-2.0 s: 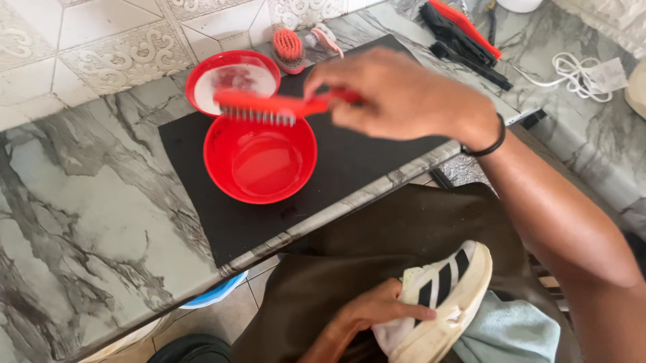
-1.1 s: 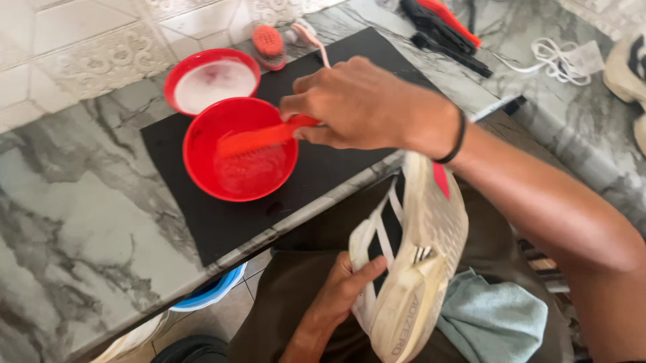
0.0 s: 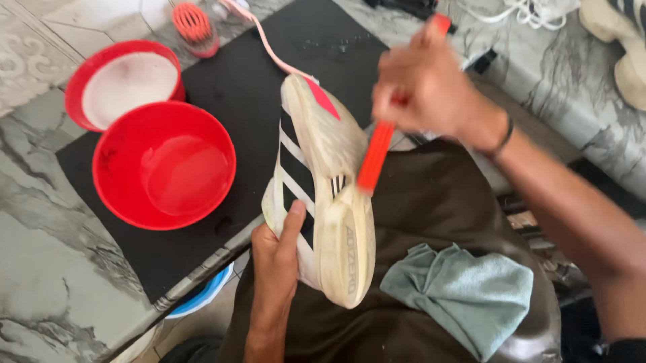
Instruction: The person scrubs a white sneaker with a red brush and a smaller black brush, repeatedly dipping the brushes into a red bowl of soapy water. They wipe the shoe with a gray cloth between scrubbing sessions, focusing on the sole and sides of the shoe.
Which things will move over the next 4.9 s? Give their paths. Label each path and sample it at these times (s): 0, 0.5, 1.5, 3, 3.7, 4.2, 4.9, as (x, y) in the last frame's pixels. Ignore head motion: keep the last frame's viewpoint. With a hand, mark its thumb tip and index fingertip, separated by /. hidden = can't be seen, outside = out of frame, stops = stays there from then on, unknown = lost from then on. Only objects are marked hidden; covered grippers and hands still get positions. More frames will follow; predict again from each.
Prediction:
long red scrubbing brush: (396, 109) (377, 116) (400, 123) (391, 149) (395, 189) (405, 183) (416, 95)
left hand: (301, 210)/(290, 248) (298, 211)/(283, 250) (303, 206)/(308, 200) (295, 205)/(310, 202) (299, 205)/(313, 208) (296, 201)/(310, 222) (300, 201)/(313, 203)
right hand: (389, 88)/(410, 110) (378, 99)/(394, 111) (385, 110)/(387, 129) (362, 143)/(381, 156) (354, 206)/(388, 204) (362, 170)/(392, 186) (387, 99)/(402, 112)

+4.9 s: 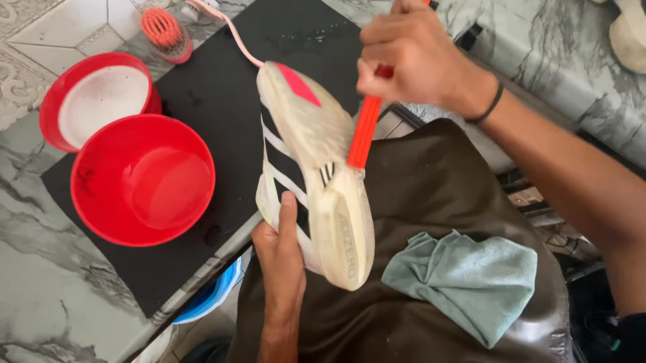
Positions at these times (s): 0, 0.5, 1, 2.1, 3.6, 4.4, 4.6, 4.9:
white sneaker with black stripes: (315, 176) (313, 173) (314, 174) (355, 179) (385, 211) (377, 194) (374, 187) (361, 185)
long red scrubbing brush: (378, 86) (379, 67) outside (377, 21) stops
gray-green cloth: (466, 281) (466, 281) (466, 281) (471, 158) (457, 255) (477, 263) (494, 227) (505, 295)
left hand: (287, 202)/(302, 202) (283, 201)/(296, 194) (282, 198)/(298, 185) (326, 237)/(309, 278) (338, 220)/(316, 262) (319, 208)/(341, 227) (314, 198)/(331, 229) (307, 210)/(328, 232)
right hand: (364, 89)/(380, 100) (369, 87)/(361, 109) outside/(387, 17) (441, 222)/(440, 198) (448, 324)/(420, 304) (460, 223)/(439, 219) (459, 312)/(425, 300) (571, 240)/(539, 231)

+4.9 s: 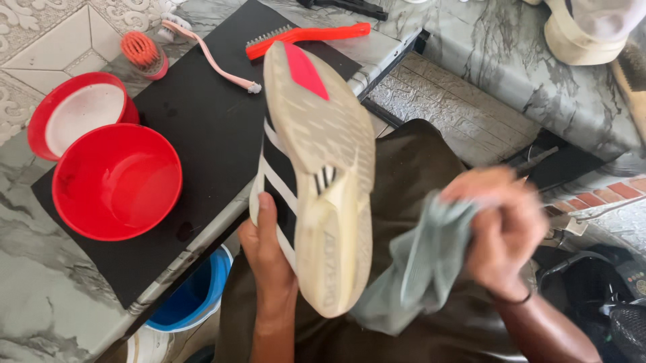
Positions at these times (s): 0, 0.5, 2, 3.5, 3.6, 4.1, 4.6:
white sneaker with black stripes: (318, 179) (330, 186) (344, 192) (358, 192) (352, 196) (354, 188) (302, 156)
gray-green cloth: (419, 262) (392, 248) (425, 245) (404, 227) (398, 235) (425, 253) (413, 271)
left hand: (267, 203)/(289, 224) (299, 240)/(291, 285) (297, 192)/(327, 203) (321, 232)/(302, 277) (315, 227)/(299, 272) (322, 227)/(301, 269) (290, 208)/(289, 244)
right hand: (486, 214)/(467, 210) (407, 243)/(389, 230) (463, 237)/(430, 230) (442, 218)/(417, 204) (418, 225)/(394, 207) (453, 229)/(422, 228) (448, 264)/(416, 262)

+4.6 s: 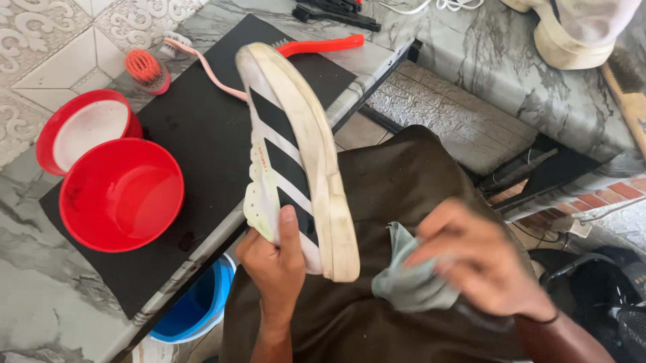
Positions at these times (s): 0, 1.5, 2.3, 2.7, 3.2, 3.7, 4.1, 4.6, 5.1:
white sneaker with black stripes: (300, 166) (334, 223) (346, 267) (312, 282) (303, 274) (314, 276) (301, 272) (305, 274) (307, 274)
long red scrubbing brush: (308, 46) (308, 46) (308, 46) (308, 46) (299, 47) (125, 51) (111, 121) (48, 76) (111, 171)
gray-green cloth: (412, 277) (398, 262) stops
left hand: (289, 218)/(289, 253) (316, 265)/(333, 225) (307, 340)/(316, 315) (281, 226)/(325, 214) (267, 224)/(299, 219) (296, 219)/(317, 215) (282, 225)/(303, 220) (285, 227)/(306, 220) (290, 223)/(310, 216)
right hand: (444, 270)/(413, 269) (378, 277)/(344, 226) (386, 255)/(350, 194) (372, 135)/(359, 122) (338, 44)/(315, 30) (170, 51)/(153, 45) (118, 119)/(126, 118) (101, 108)/(110, 98) (157, 163)/(148, 154)

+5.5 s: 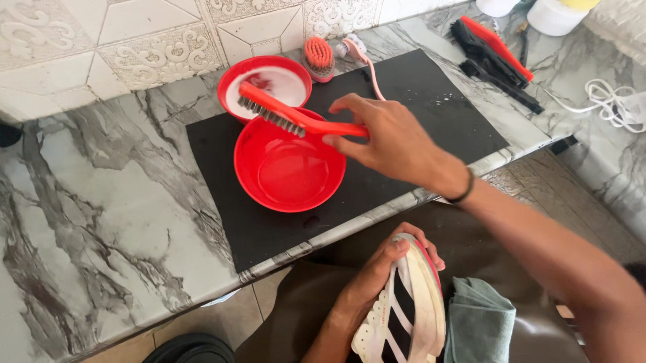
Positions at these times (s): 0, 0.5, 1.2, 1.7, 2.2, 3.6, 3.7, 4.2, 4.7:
white sneaker with black stripes: (406, 305) (404, 303) (404, 304) (404, 303) (406, 307) outside outside outside outside
long red scrubbing brush: (305, 121) (297, 115) (323, 133) (319, 175) (315, 143) (604, 318) (611, 251) (599, 244) (603, 261)
left hand: (409, 249)/(422, 250) (408, 249)/(423, 251) (408, 248)/(421, 249) (407, 249)/(420, 250) (409, 250)/(421, 250) (516, 282)/(522, 306) (512, 283)/(518, 309) (512, 295)/(516, 315) (530, 308)/(536, 318)
right hand: (329, 149)/(334, 123) (335, 140)/(322, 137) (353, 148)/(336, 129) (348, 185)/(335, 175) (350, 163)/(338, 145) (564, 262)/(599, 285) (559, 248)/(595, 270) (551, 231)/(590, 256) (556, 240)/(596, 265)

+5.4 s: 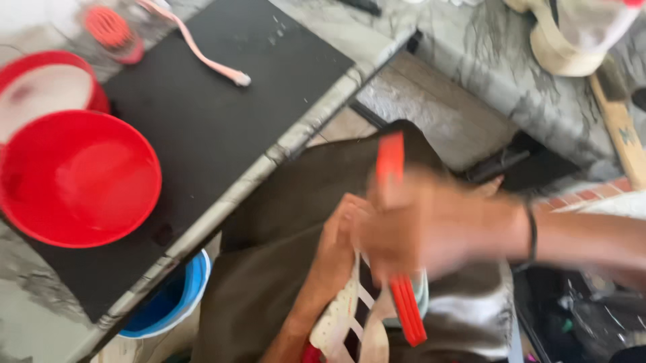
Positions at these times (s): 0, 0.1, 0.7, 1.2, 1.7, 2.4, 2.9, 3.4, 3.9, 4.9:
white sneaker with black stripes: (353, 313) (367, 299) (377, 305) (359, 295) (354, 294) (353, 292) (350, 291) (349, 290) (344, 291) (338, 283)
long red scrubbing brush: (396, 242) (403, 169) (382, 152) (408, 149) (399, 148) (393, 183) (411, 195) (409, 168) (395, 150) (399, 184)
left hand: (351, 210)/(367, 210) (355, 211)/(368, 204) (367, 226)/(394, 232) (343, 206)/(366, 221) (331, 204)/(353, 219) (334, 203)/(352, 214) (323, 200)/(347, 212) (319, 201)/(344, 212) (318, 195)/(339, 205) (298, 195)/(321, 196)
right hand: (370, 215)/(386, 221) (370, 192)/(400, 203) (359, 150)/(393, 163) (381, 162)/(416, 180) (380, 167)/(400, 183) (369, 209)/(393, 217) (380, 210)/(398, 218) (373, 185)/(388, 197) (369, 176)/(367, 186) (372, 218)/(384, 220)

